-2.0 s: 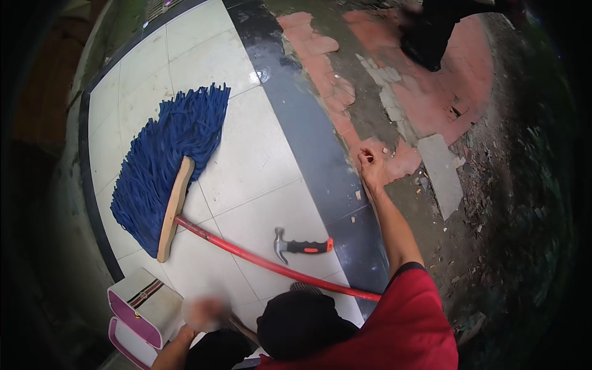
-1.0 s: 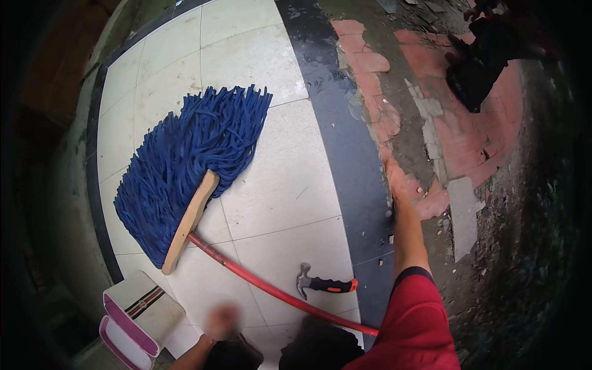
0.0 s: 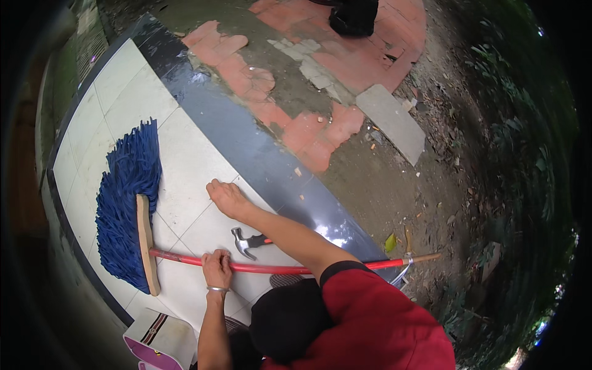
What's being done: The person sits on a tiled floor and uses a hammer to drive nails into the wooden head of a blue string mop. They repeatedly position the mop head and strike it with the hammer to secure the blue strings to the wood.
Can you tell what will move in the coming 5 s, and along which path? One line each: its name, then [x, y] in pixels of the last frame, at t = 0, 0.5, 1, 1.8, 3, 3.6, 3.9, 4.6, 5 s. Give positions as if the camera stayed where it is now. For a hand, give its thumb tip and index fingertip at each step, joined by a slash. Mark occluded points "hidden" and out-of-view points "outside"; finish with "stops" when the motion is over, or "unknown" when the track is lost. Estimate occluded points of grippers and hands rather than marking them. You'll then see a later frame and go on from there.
blue string mop with red handle: [145, 246] [145, 246] [145, 246] [145, 246] [145, 246] [145, 246] [153, 252] [174, 251] [173, 254]
claw hammer with black and orange grip: [254, 242] [254, 242] [254, 242] [254, 242] [254, 239] [259, 254] [236, 272] [275, 251] [267, 254]
left hand: [226, 255]/[227, 256] [234, 266]/[233, 267] [242, 261]/[243, 260] [220, 248]/[218, 242] [220, 237]/[217, 231] [196, 253]/[194, 251] [196, 268]/[195, 268] [172, 266]/[172, 266] [168, 262]/[165, 260]
right hand: [216, 195]/[214, 194] [217, 205]/[222, 203] [231, 209]/[230, 196] [230, 236]/[236, 235] [252, 241]/[249, 226] [262, 254]/[261, 244] [244, 276]/[242, 261] [277, 251]/[272, 247] [269, 252]/[266, 248]

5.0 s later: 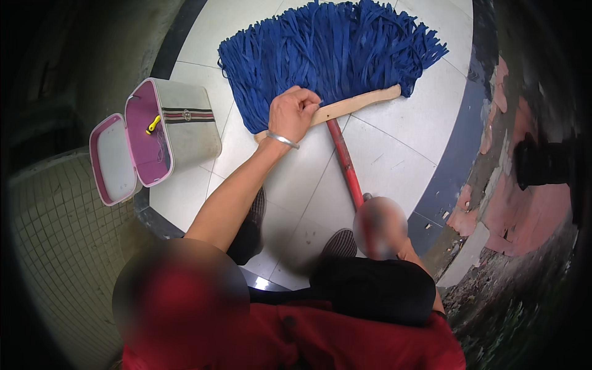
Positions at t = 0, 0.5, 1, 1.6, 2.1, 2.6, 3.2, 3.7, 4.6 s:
claw hammer with black and orange grip: [376, 219] [375, 222] [378, 215] [378, 214] [385, 153] [354, 114] [369, 121] [368, 123] [359, 129]
left hand: [313, 107]/[315, 104] [322, 108]/[324, 106] [323, 109]/[326, 107] [324, 110]/[327, 108] [325, 112]/[327, 109] [328, 112]/[329, 109] stops
right hand: [367, 214]/[366, 208] [367, 224]/[372, 218] [366, 211]/[375, 213] [367, 211]/[377, 211] [376, 162]/[376, 165] [348, 125]/[357, 122] [360, 127]/[367, 140] [360, 131]/[368, 137] [350, 138]/[356, 129]

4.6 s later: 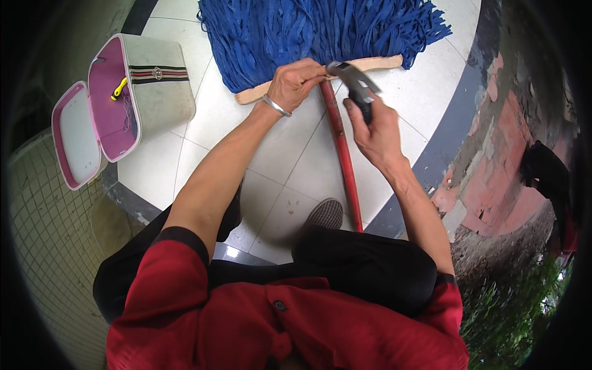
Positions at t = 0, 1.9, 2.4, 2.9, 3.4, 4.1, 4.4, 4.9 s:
claw hammer with black and orange grip: [360, 95] [351, 97] [357, 114] [373, 89] [363, 91] [363, 92] [358, 97] [366, 98]
left hand: [322, 76]/[326, 72] [312, 87]/[318, 70] [314, 86]/[321, 70] [322, 82]/[322, 77] [326, 80]/[326, 77] [329, 83]/[326, 80] [327, 80]/[324, 78] [322, 84]/[329, 65]
right hand: [348, 103]/[353, 94] [343, 106]/[348, 106] [351, 117]/[358, 113] [360, 94]/[364, 106] [354, 97]/[359, 106] [350, 99]/[355, 99] [350, 100]/[358, 98] [355, 106]/[360, 104]

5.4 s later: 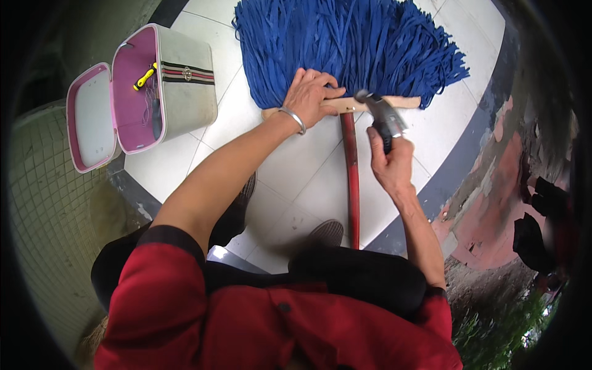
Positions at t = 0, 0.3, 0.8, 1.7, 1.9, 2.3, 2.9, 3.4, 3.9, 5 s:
claw hammer with black and orange grip: [384, 124] [373, 128] [385, 124] [386, 134] [381, 123] [377, 125] [369, 132] [372, 123] [393, 121] [370, 123]
right hand: [373, 132]/[376, 129] [367, 131]/[371, 133] [373, 132]/[376, 129] [369, 143]/[373, 138] [369, 135]/[373, 129] [368, 133]/[368, 133] [364, 141]/[368, 137] [365, 130]/[368, 125] [374, 129]/[377, 122] [363, 135]/[371, 137]

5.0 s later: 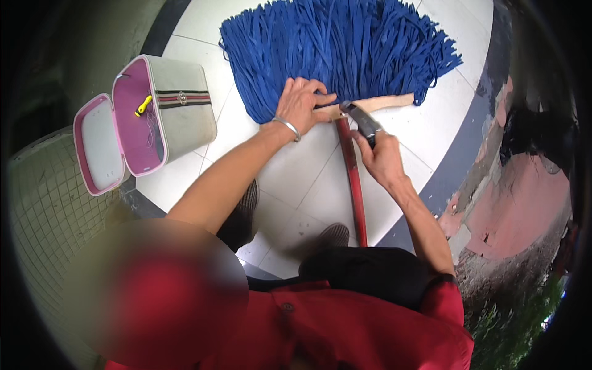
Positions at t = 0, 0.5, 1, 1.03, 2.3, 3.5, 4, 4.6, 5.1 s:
blue string mop with red handle: [339, 110] [339, 110] [339, 110] [339, 110] [339, 110] [339, 110] [340, 102] [394, 132] [298, 124]
claw hammer with black and orange grip: [366, 126] [386, 137] [365, 136] [366, 138] [370, 130] [419, 160] [423, 183] stops
left hand: [327, 124]/[334, 102] [327, 122]/[332, 100] [330, 119]/[337, 98] [331, 119]/[337, 98] [329, 124]/[335, 102] [325, 122]/[334, 93] [304, 120]/[328, 90] [476, 201]/[539, 190] outside
right hand: [360, 138]/[368, 140] [370, 137]/[371, 139] [361, 148]/[367, 142] [361, 144]/[368, 139] [364, 143]/[371, 132] [413, 161]/[421, 163] [348, 203]/[362, 195] [417, 238]/[408, 260] [353, 231]/[359, 238]

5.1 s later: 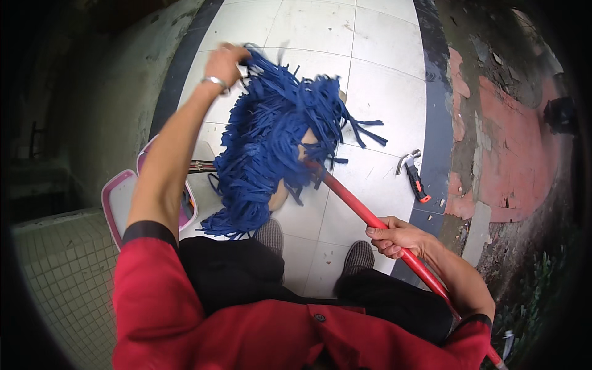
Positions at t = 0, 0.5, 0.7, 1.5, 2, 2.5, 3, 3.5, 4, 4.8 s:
blue string mop with red handle: [294, 157] [304, 162] [301, 168] [313, 167] [313, 167] [316, 169] [310, 171] [317, 163] [315, 169] [315, 169]
claw hammer with black and orange grip: [413, 177] [413, 177] [413, 177] [413, 177] [413, 177] [413, 177] [418, 178] [344, 192] [331, 188] [328, 191]
left hand: [237, 65]/[247, 56] [290, 185]/[314, 167] [259, 137]/[267, 133] [354, 144]/[361, 142] [338, 145]/[350, 146] [324, 154]/[336, 153] [336, 164]/[342, 159] [342, 116]/[348, 113] [297, 195]/[297, 153] [294, 196]/[296, 155]
right hand: [367, 231]/[375, 236] [372, 232]/[376, 240] [371, 232]/[371, 239] [376, 250]/[377, 228] [367, 235]/[368, 237] [368, 231]/[373, 235] [415, 186]/[425, 177] [345, 196]/[334, 201] [320, 193]/[320, 196] [315, 194]/[312, 203]

